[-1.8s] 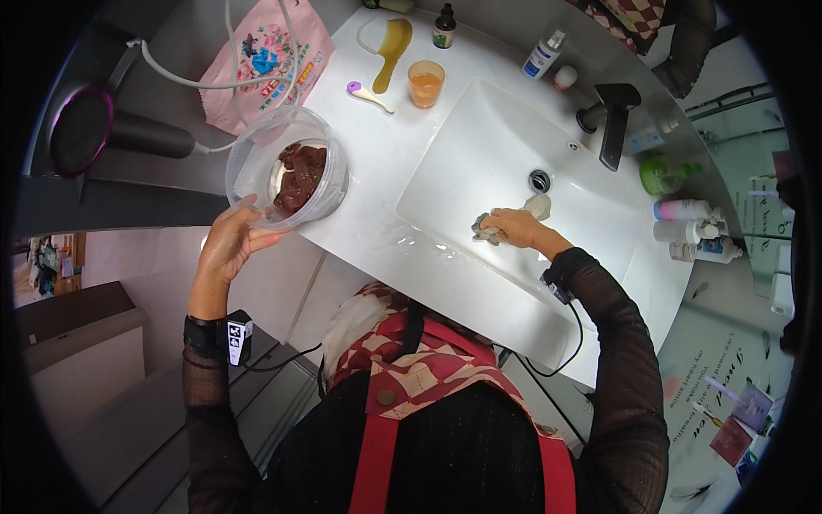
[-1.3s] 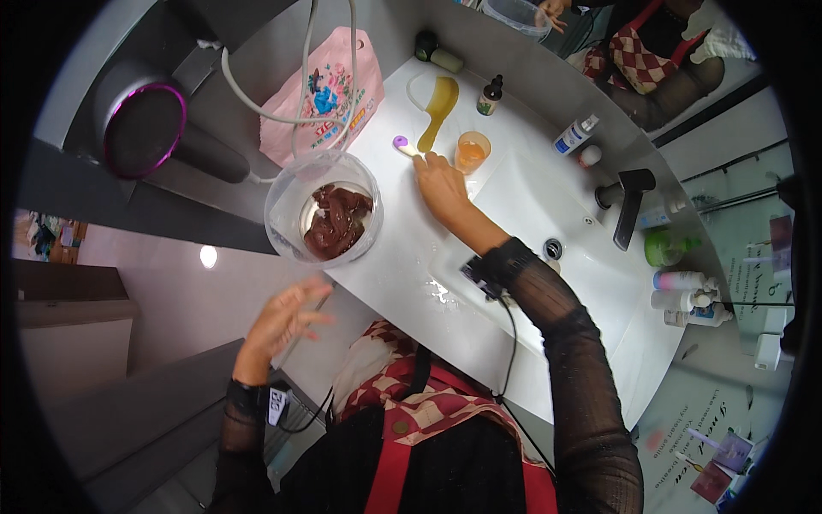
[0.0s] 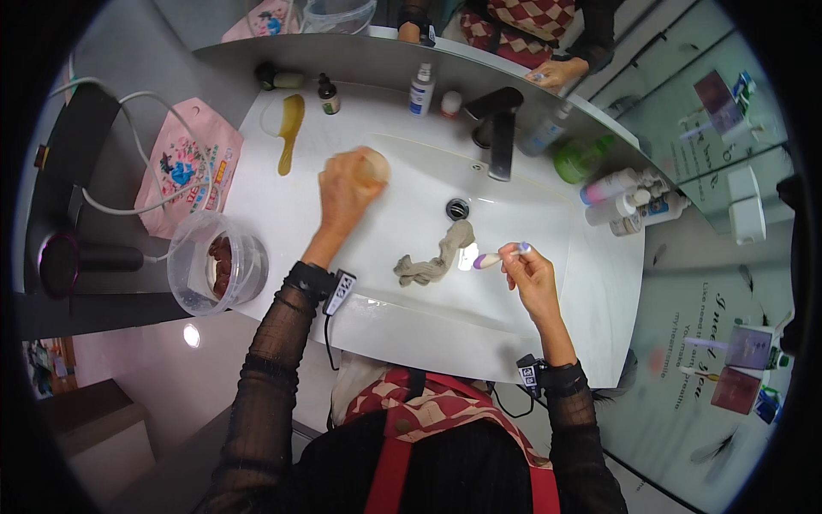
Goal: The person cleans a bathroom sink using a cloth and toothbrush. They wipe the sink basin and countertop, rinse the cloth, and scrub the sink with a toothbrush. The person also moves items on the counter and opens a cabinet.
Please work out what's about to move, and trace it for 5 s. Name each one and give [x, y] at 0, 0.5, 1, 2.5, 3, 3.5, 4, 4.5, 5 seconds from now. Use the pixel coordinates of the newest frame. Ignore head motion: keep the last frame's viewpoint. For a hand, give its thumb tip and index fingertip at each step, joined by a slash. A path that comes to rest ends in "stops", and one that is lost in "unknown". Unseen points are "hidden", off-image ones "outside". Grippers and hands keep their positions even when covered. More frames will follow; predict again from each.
purple and white toothbrush: [500, 256] [540, 258] [408, 270] [354, 235] [326, 180] [362, 71] [336, 71] stops
orange plastic cup: [370, 168] [449, 238] [412, 264] [361, 251] [336, 188] [367, 76] [345, 77] stops
yellow comb: [290, 130] [290, 130] [290, 130] [290, 130] [290, 130] [290, 130] [290, 130] [301, 133] [333, 150]
left hand: [376, 184]/[366, 153] [441, 260]/[450, 222] [429, 282]/[419, 237] [388, 267]/[365, 228] [350, 267]/[315, 226] [335, 314]/[332, 294] [336, 317]/[334, 299] [339, 312]/[339, 295] [333, 280]/[333, 262]
right hand: [505, 255]/[499, 250] [538, 257]/[530, 250] [477, 229]/[474, 211] [386, 268]/[382, 235] [348, 196]/[352, 161] [353, 84]/[377, 65] [344, 105]/[361, 94] [313, 160]/[330, 141] [342, 187]/[348, 184]

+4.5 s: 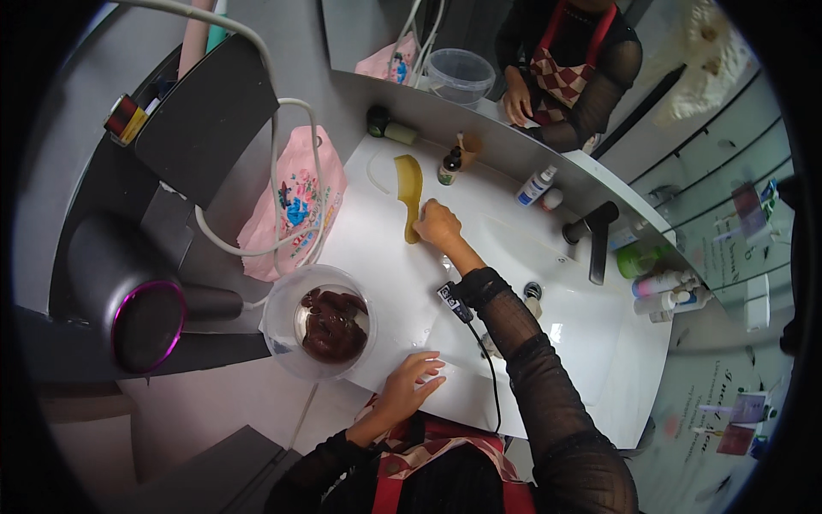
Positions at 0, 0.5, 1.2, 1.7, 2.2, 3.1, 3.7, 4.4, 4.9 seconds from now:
grey cloth: [491, 344] [491, 344] [493, 332] [525, 293] [538, 294] [523, 305] [529, 307] [535, 306] [549, 311]
yellow comb: [410, 194] [445, 222] [493, 314] [520, 313] [530, 311] [532, 312] [524, 326] [530, 332] [535, 335]
left hand: [441, 381]/[442, 366] [434, 350]/[434, 332] [490, 314]/[486, 315] [514, 328]/[516, 317] [522, 322]/[527, 318] [513, 342]/[507, 315] [500, 339]/[515, 300] [504, 342]/[528, 307] [499, 353]/[514, 312]
right hand: [415, 224]/[431, 207] [444, 259]/[447, 256] [498, 336]/[503, 314] [519, 304]/[523, 300] [538, 298]/[539, 293] [505, 340]/[509, 324] [530, 319]/[535, 308] [528, 320]/[529, 314] [549, 309]/[549, 303]

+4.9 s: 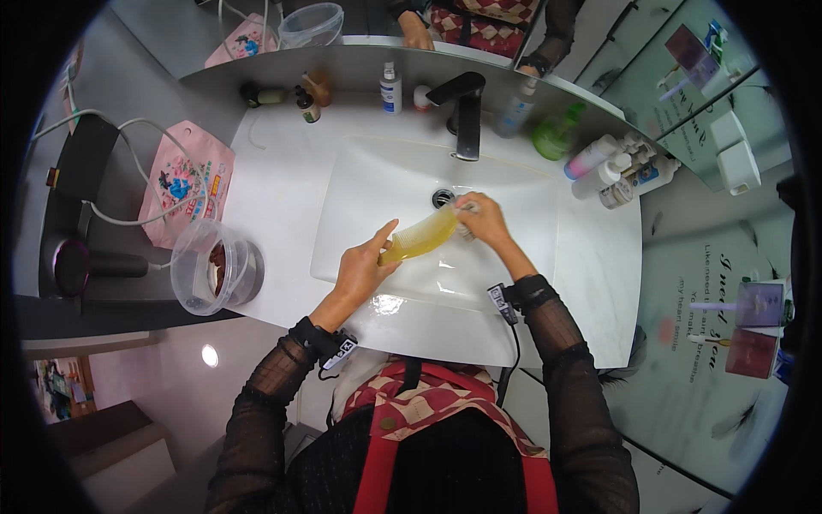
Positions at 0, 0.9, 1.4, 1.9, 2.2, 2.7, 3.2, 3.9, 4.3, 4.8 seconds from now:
grey cloth: [465, 216] [418, 232] [426, 224] [464, 217] [452, 252] [427, 251] [281, 145] [264, 215] [326, 150] [346, 131]
yellow comb: [421, 238] [429, 212] [411, 197] [395, 200] [377, 218] [343, 255] [316, 291] [323, 287] [323, 293] [321, 279]
left hand: [397, 267]/[394, 219] [417, 257]/[416, 247] [391, 236]/[387, 206] [371, 243]/[367, 215] [359, 256]/[352, 229] [331, 297]/[320, 273] [300, 325]/[292, 298] [305, 319]/[299, 290] [302, 321]/[296, 293] [300, 312]/[294, 283]
right hand: [460, 213]/[459, 206] [419, 235]/[413, 218] [426, 233]/[423, 212] [459, 218]/[461, 208] [458, 256]/[459, 239] [427, 246]/[431, 241] [289, 152]/[283, 138] [279, 216]/[269, 215] [343, 154]/[330, 144] [358, 139]/[349, 126]

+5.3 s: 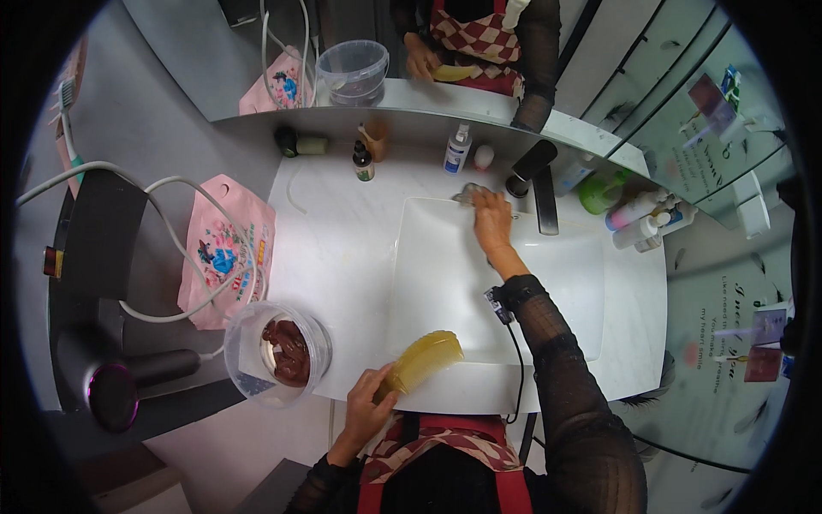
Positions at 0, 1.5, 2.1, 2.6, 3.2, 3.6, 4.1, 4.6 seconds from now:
grey cloth: [470, 195] [376, 242] [339, 249] stops
yellow comb: [421, 360] [421, 356] [401, 345] [394, 367] [399, 365] [388, 366] [387, 362] [398, 359]
green bottle with dark cap: [302, 143] [302, 143] [302, 143] [305, 145] [289, 139] [288, 137] [280, 133] [280, 133]
left hand: [395, 393]/[391, 363] [402, 391]/[395, 363] [388, 380]/[378, 355] [381, 398]/[370, 374] [385, 398]/[373, 373] [377, 398]/[362, 375] [375, 396]/[364, 373] [383, 392]/[373, 367]
right hand: [482, 210]/[477, 193] [397, 241]/[380, 231] [330, 227]/[319, 215] [325, 152]/[324, 140] [287, 136]/[296, 116] [279, 127]/[293, 104] [296, 170]/[296, 153] [311, 217]/[316, 207]

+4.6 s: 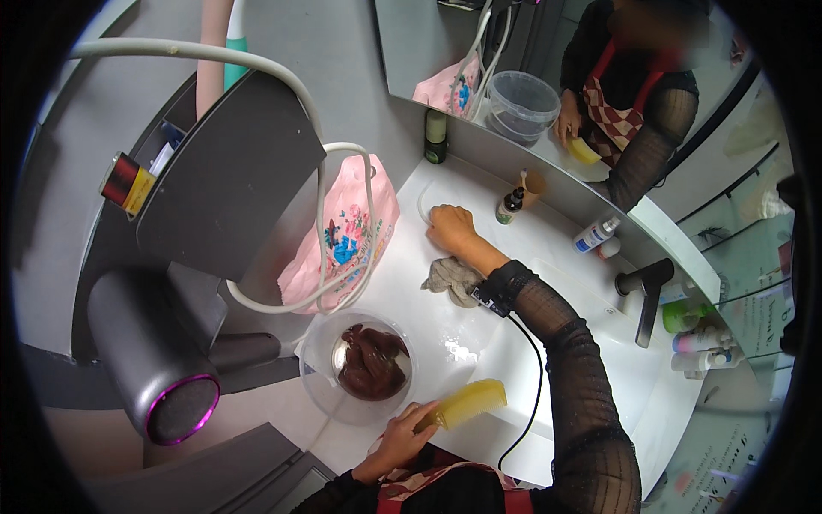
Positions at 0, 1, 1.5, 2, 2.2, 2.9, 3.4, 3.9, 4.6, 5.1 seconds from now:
yellow comb: [464, 403] [483, 405] [536, 412] [594, 470] [599, 502] outside outside outside outside outside
curved clear plastic strip: [420, 203] [563, 347] [557, 440] outside outside hidden hidden hidden hidden hidden
left hand: [436, 427]/[437, 402] [476, 425]/[473, 419] [532, 439]/[530, 430] [574, 489]/[569, 486] outside/[574, 512] outside outside outside outside outside
right hand: [428, 230]/[435, 222] [589, 375]/[583, 375] [572, 447]/[568, 442] outside outside outside outside outside [663, 473]/[672, 466] outside

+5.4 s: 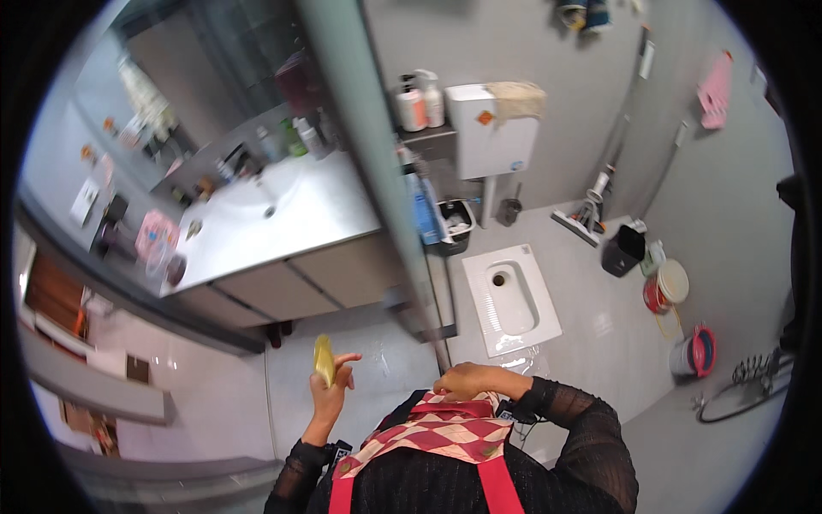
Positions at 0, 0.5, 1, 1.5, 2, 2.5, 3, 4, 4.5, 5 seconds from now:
grey cloth: [194, 229] [194, 229] [194, 229] [194, 229] [198, 242] [231, 188] [205, 215] [192, 229] [196, 223] [203, 251]
yellow comb: [324, 361] [273, 364] [217, 320] [150, 307] [150, 291] [150, 295] [151, 293] [153, 291] [154, 289] [156, 282]
left hand: [348, 365]/[352, 362] [286, 378]/[290, 375] [223, 330]/[227, 332] [163, 301]/[164, 303] [162, 289]/[162, 289] [163, 290]/[163, 292] [161, 287]/[162, 289] [162, 286]/[164, 288] [163, 285]/[165, 286] [166, 275]/[167, 278]
right hand: [446, 403]/[439, 393] [318, 376]/[314, 367] [250, 277]/[249, 272] [212, 246]/[209, 237] [208, 241]/[203, 238] [237, 193]/[238, 189] [213, 221]/[211, 216] [202, 232]/[197, 230] [206, 228]/[200, 227] [212, 263]/[205, 258]

